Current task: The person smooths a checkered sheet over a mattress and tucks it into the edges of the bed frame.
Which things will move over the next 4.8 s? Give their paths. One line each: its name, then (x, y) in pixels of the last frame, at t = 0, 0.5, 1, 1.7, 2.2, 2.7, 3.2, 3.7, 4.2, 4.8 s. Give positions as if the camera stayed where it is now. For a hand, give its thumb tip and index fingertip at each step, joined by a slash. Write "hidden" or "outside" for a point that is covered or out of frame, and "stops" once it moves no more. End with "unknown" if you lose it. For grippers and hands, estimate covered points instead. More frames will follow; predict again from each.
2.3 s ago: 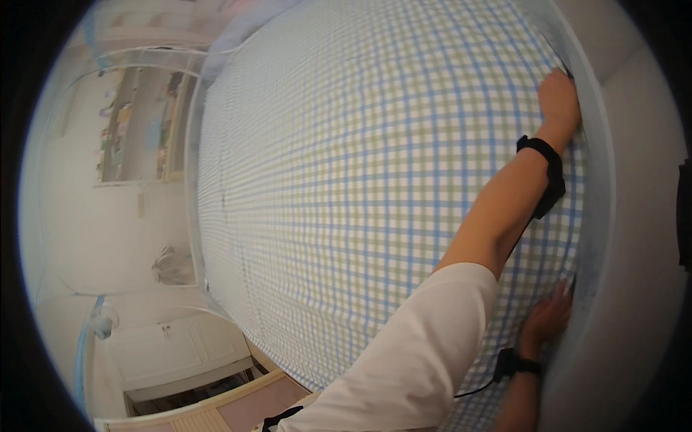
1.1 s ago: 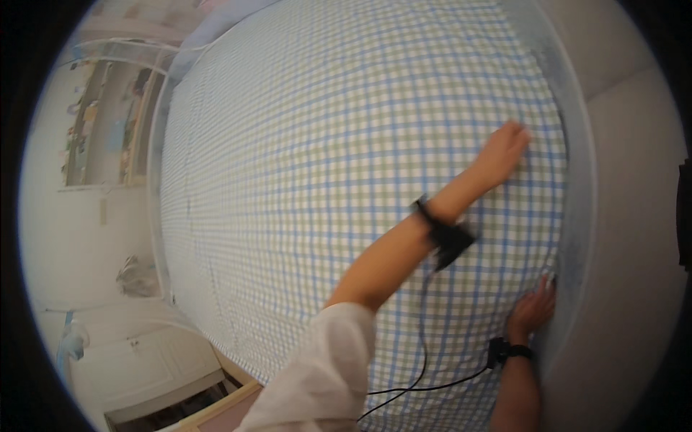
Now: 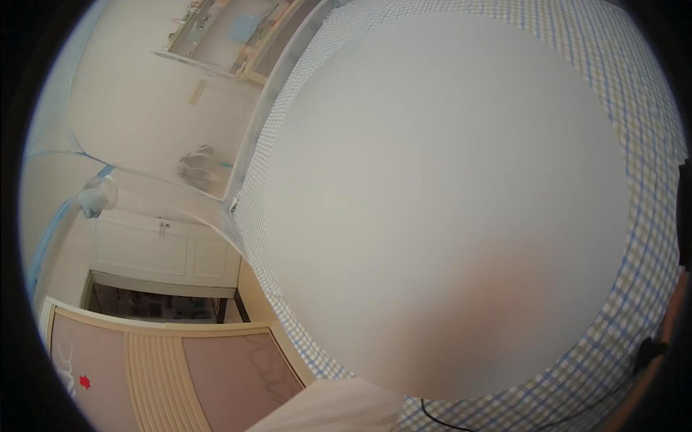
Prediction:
blue and green checkered sheet: (389, 119) (467, 168) (522, 155) (429, 133) (418, 134) (425, 156) (521, 233) (479, 303) (408, 270) (393, 261)
left hand: (525, 301)/(536, 281) (502, 292)/(517, 270) (502, 290)/(516, 269) (510, 292)/(523, 269) (479, 240)/(482, 212) (515, 254)/(523, 230) (508, 235)/(517, 208) (375, 413)/(395, 412) (374, 426)/(385, 428) (375, 422)/(383, 422)

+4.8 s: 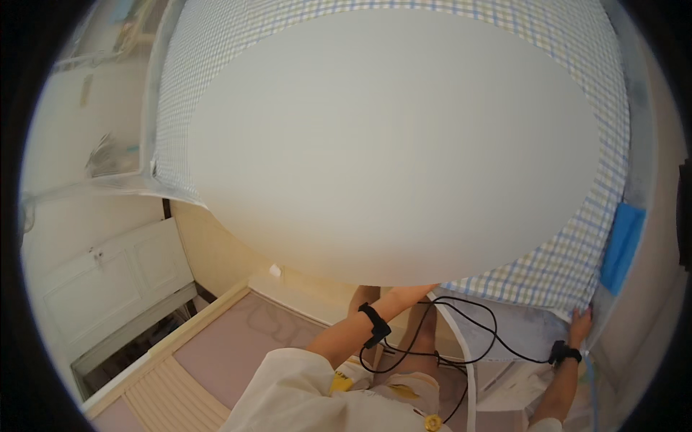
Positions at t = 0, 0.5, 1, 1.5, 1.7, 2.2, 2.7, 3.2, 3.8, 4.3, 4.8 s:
blue and green checkered sheet: (357, 92) (414, 55) (370, 34) (361, 52) (357, 54) (351, 56) (358, 65) (346, 70) (343, 69) (365, 58) (415, 66)
left hand: (428, 281)/(436, 274) (461, 278)/(465, 263) (448, 215)/(443, 179) (445, 178)/(441, 172) (442, 190)/(439, 183) (429, 173)/(427, 174) (443, 203)/(450, 189) (417, 228)/(435, 205) (417, 233)/(411, 217) (470, 281)/(471, 265) (441, 273)/(448, 262)
right hand: (573, 303)/(582, 301) (522, 276)/(528, 265) (419, 232)/(429, 220) (418, 237)/(424, 227) (428, 235)/(431, 222) (442, 191)/(451, 185) (445, 197)/(450, 180) (485, 128)/(486, 135) (460, 178)/(471, 173) (477, 229)/(490, 218) (574, 281)/(572, 279)

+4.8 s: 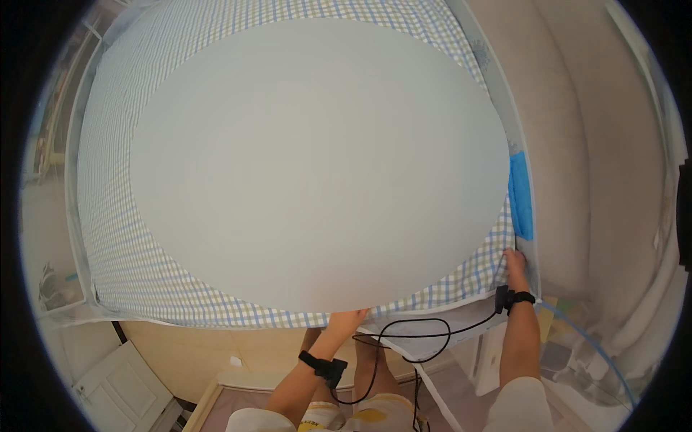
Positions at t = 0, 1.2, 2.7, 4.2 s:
blue and green checkered sheet: (281, 130) (217, 148) (217, 92) (217, 92)
left hand: (363, 304)/(364, 291) (329, 298)/(329, 290) (100, 260)/(104, 251) (153, 127)/(147, 132)

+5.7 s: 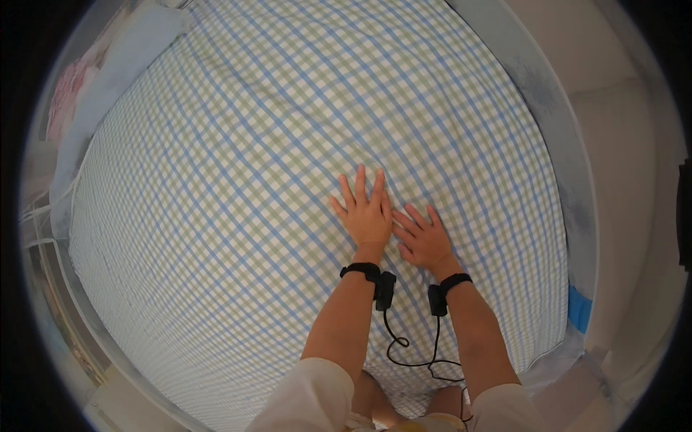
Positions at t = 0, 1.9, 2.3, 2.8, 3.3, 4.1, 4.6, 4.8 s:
blue and green checkered sheet: (292, 227) (292, 227) (260, 218) (249, 189) (213, 251) (159, 216) (178, 105) (200, 63)
left hand: (383, 192)/(382, 173) (196, 220)/(184, 221) (312, 55)/(293, 48) (416, 22)/(404, 10) (193, 148)/(180, 149) (198, 65)/(188, 63) outside outside
right hand: (402, 242)/(394, 224) (467, 142)/(467, 120) (464, 155)/(463, 133) (462, 167)/(463, 146) (461, 161)/(466, 142) (394, 48)/(392, 31) (380, 65)/(373, 47) (378, 66)/(372, 46)

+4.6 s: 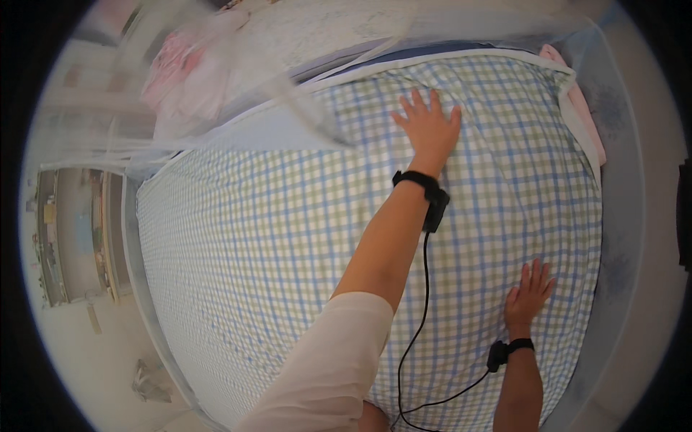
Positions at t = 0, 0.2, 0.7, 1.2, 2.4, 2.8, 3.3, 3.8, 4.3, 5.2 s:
blue and green checkered sheet: (324, 281) (364, 257) (341, 275) (354, 272) (297, 320) (297, 320) (297, 320) (286, 323) (328, 296) (328, 296)
left hand: (458, 108)/(433, 90) (491, 88)/(467, 70) (499, 126)/(477, 97) (549, 110)/(538, 89) (523, 174)/(518, 141) (236, 325)/(226, 325) (226, 321)/(216, 320) (399, 250)/(386, 224) (421, 264)/(426, 242) (397, 256)/(405, 233)
right hand: (513, 287)/(520, 266) (512, 285)/(520, 263) (513, 289)/(521, 267) (511, 286)/(518, 266) (521, 280)/(528, 259) (521, 279)/(532, 256) (531, 272)/(542, 248) (536, 272)/(547, 248) (531, 268)/(539, 246) (559, 240)/(570, 220)

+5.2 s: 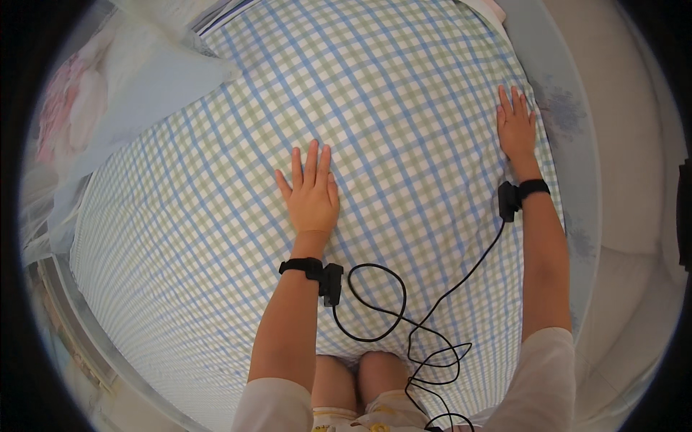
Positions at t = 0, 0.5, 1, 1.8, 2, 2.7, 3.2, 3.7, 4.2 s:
blue and green checkered sheet: (276, 265) (276, 265) (302, 249) (318, 244) (323, 240) (317, 245) (311, 245) (311, 245) (323, 248)
right hand: (495, 113)/(499, 92) (516, 123)/(525, 102) (542, 132)/(544, 135) (537, 148)/(545, 147) (527, 159)/(534, 156) (530, 139)/(534, 129) (508, 87)/(522, 81) (496, 80)/(520, 78) (499, 75)/(518, 82)

